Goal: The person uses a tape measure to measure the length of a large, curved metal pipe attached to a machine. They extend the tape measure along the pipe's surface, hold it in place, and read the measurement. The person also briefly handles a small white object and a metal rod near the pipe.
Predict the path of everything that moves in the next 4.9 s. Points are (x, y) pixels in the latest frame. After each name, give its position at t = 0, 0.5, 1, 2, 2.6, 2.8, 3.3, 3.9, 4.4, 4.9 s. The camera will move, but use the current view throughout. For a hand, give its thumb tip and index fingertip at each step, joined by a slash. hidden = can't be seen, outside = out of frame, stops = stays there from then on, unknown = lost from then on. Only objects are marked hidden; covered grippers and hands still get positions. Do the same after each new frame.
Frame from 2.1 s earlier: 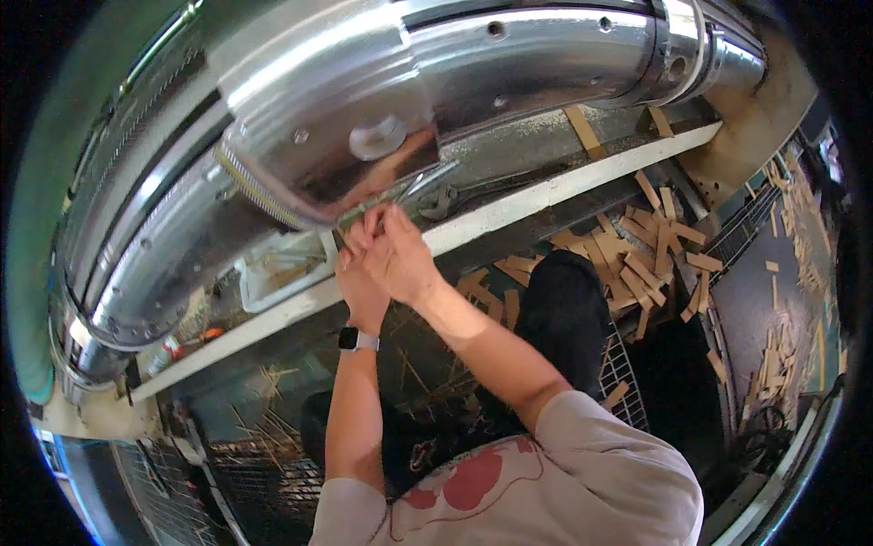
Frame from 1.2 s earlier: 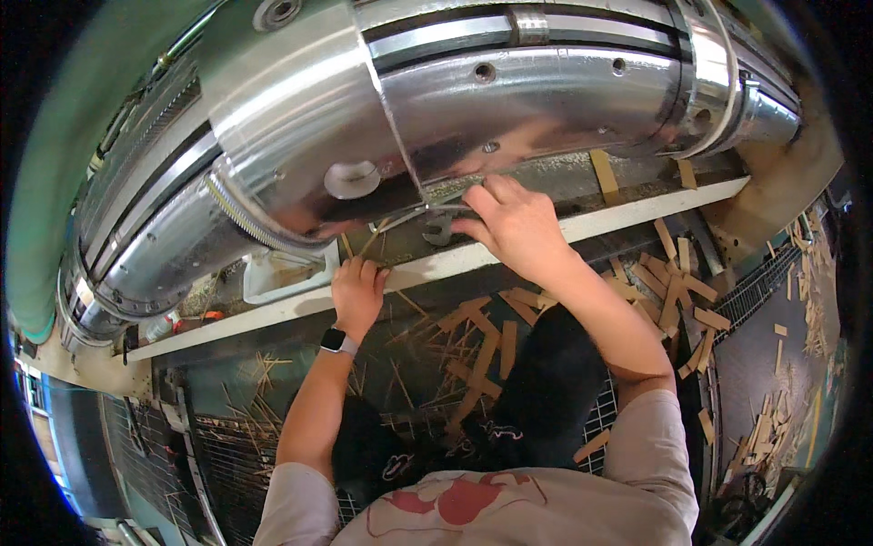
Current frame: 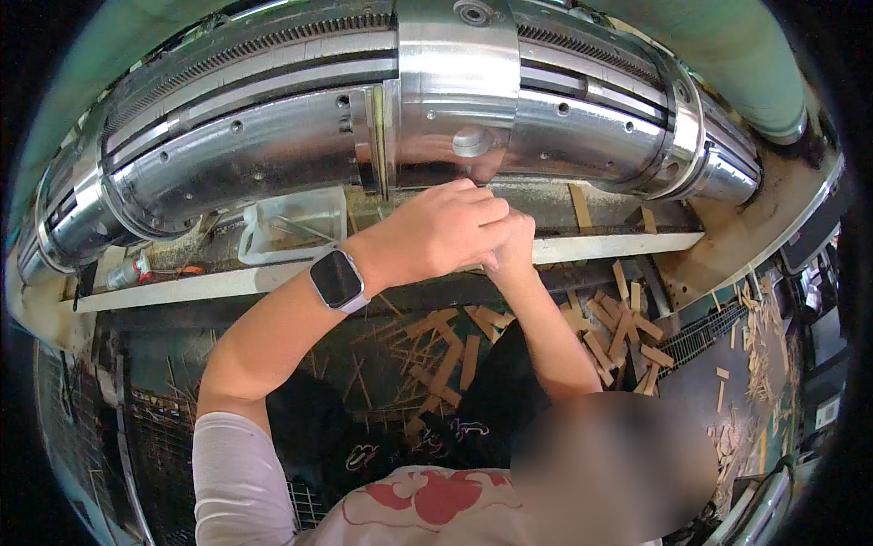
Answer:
silver L-shaped hex key: (494, 229) (512, 230) (521, 223) (504, 211) (498, 213) (505, 214) (501, 214) (510, 212) (501, 217) (497, 223)
left hand: (494, 265)/(492, 237) (518, 247)/(499, 226) (532, 231)/(504, 217) (484, 211)/(502, 226) (487, 196)/(500, 208) (482, 190)/(497, 206) (483, 197)/(498, 198) (473, 193)/(495, 184) (475, 194)/(491, 188) (470, 200)/(488, 205)
right hand: (463, 229)/(478, 220) (466, 214)/(481, 216) (470, 213)/(478, 209) (531, 212)/(516, 233) (532, 211)/(510, 233) (520, 204)/(504, 231) (507, 229)/(513, 213) (502, 258)/(507, 241) (496, 228)/(520, 205) (516, 257)/(512, 237)

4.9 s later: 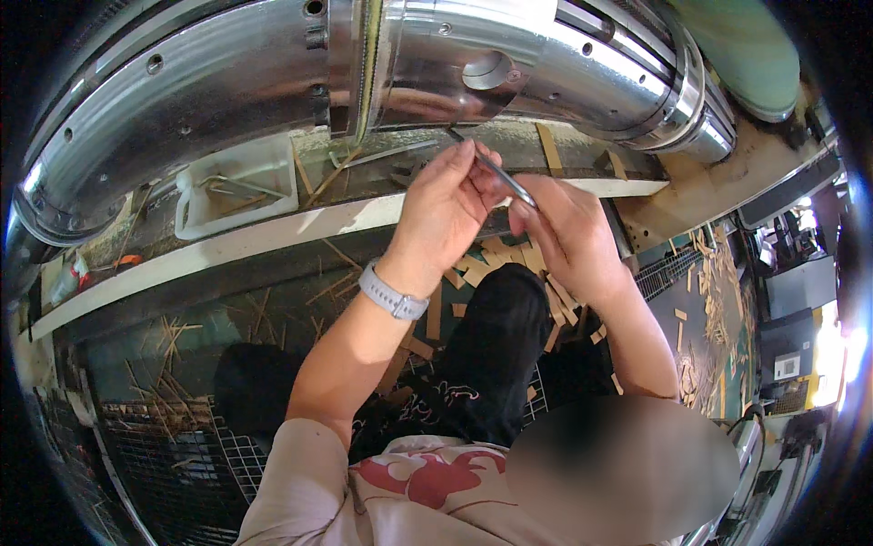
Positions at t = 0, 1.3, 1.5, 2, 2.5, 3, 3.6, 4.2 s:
silver L-shaped hex key: (496, 171) (429, 154) (421, 154) (430, 151) (465, 148) (435, 172) (551, 154) (553, 140)
left hand: (460, 142)/(482, 149) (366, 221)/(386, 223) unknown
right hand: (520, 212)/(519, 189) (421, 180)/(422, 192) (401, 176)/(414, 179) (415, 169)/(424, 175) (475, 157)/(445, 153) (428, 172)/(429, 154) (556, 149)/(548, 150) (559, 137)/(548, 132)

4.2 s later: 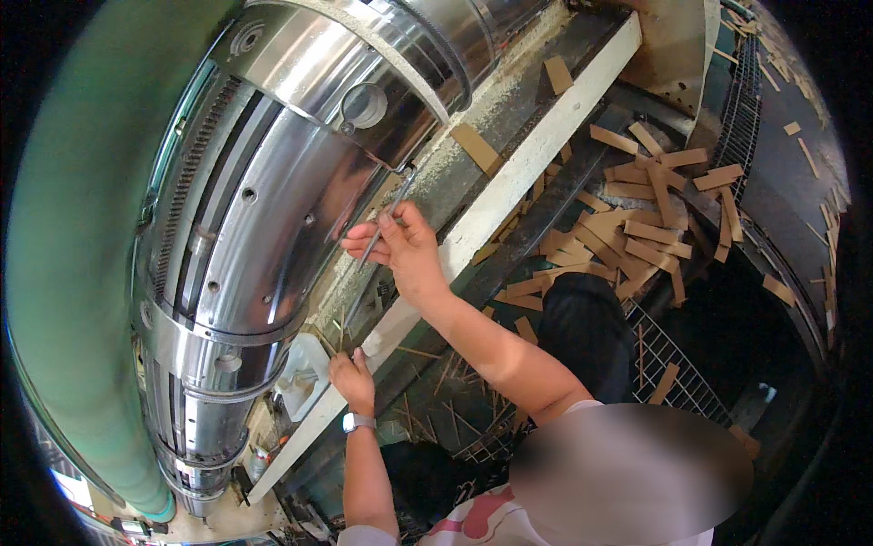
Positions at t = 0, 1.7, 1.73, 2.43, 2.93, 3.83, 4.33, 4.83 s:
silver L-shaped hex key: (386, 218) (459, 207) (479, 206) (430, 198) (413, 189) (411, 194) (457, 134) (522, 131)
right hand: (385, 212)/(378, 217) (446, 221)/(438, 238) (474, 209)/(464, 215) (430, 215)/(428, 239) (413, 197)/(397, 235) (417, 187)/(409, 238) (477, 119)/(498, 115) (481, 129)/(485, 134)

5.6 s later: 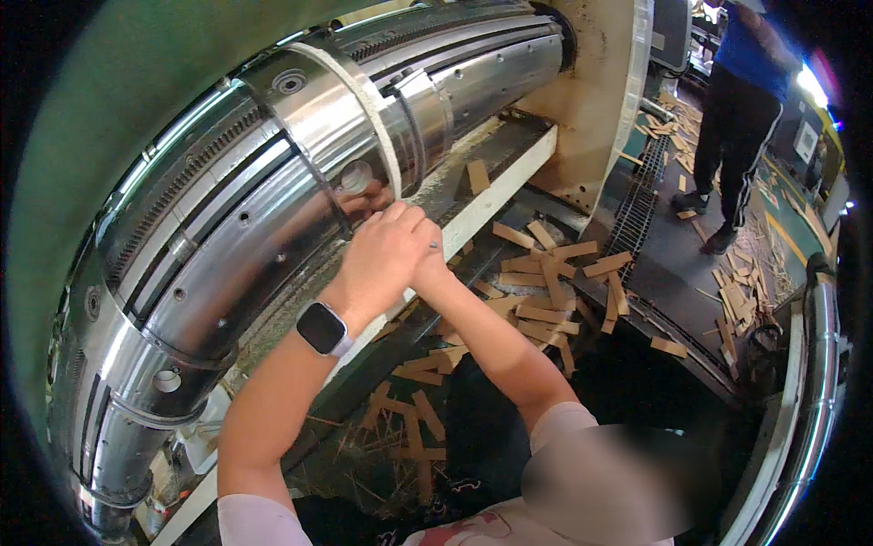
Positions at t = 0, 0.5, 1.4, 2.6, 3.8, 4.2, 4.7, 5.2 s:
silver L-shaped hex key: (428, 243) (420, 240) (404, 235) (418, 236) hidden (413, 238) (343, 288) (350, 284)
left hand: (429, 254)/(427, 235) (406, 193)/(409, 187) (430, 240)/(443, 227) (425, 270)/(414, 242) (428, 203)/(406, 200) (472, 368)/(451, 339) (478, 532)/(480, 515) outside/(461, 543)
right hand: (381, 236)/(382, 228) (385, 233)/(393, 225) (389, 255)/(391, 233) (379, 240)/(381, 208) (375, 241)/(375, 228) (396, 237)/(390, 230) (337, 277)/(343, 272) (339, 281)/(349, 274)

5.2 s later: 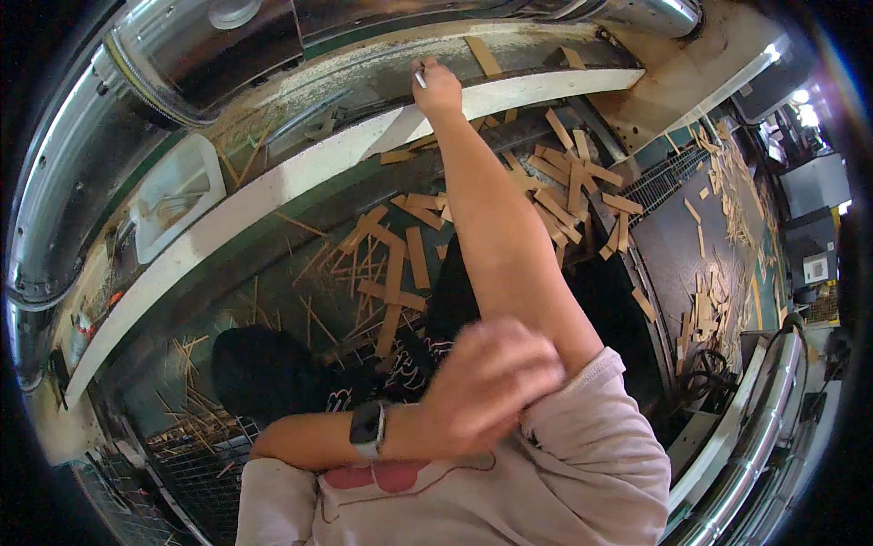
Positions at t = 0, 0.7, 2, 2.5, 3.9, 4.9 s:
silver L-shaped hex key: (420, 78) (432, 74) (436, 71) (432, 70) (439, 77) (433, 86)
left hand: (518, 389)/(554, 366) (529, 393)/(565, 378) (513, 200)/(527, 158) (592, 403)/(627, 329) (555, 401)/(577, 360) (301, 196)/(278, 159)

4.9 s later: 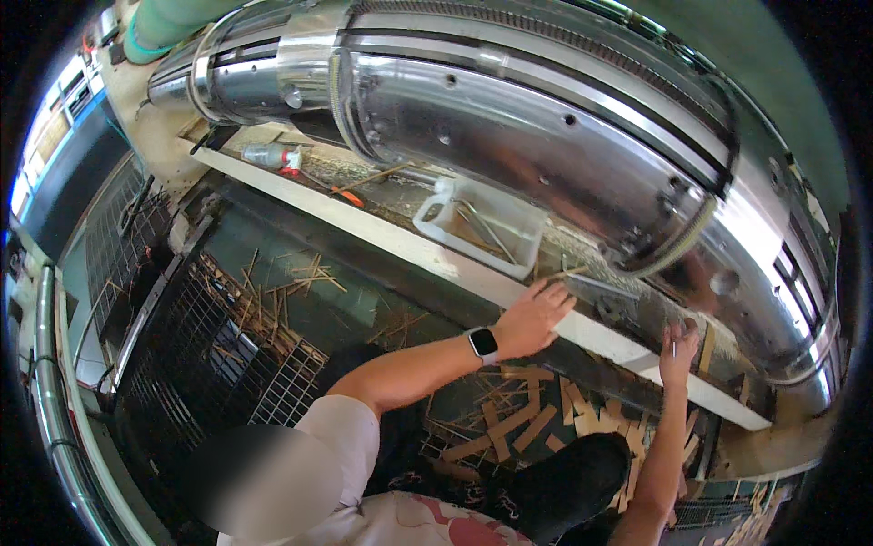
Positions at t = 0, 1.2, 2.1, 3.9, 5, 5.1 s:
silver L-shaped hex key: (674, 345) hidden outside hidden outside outside
dark adjustable wrench: (636, 325) (662, 351) outside (754, 509) hidden hidden
left hand: (557, 334)/(574, 298) (510, 324)/(529, 292) outside unknown
right hand: (670, 330)/(673, 323) (606, 326)/(615, 328) outside (722, 522)/(718, 517) unknown

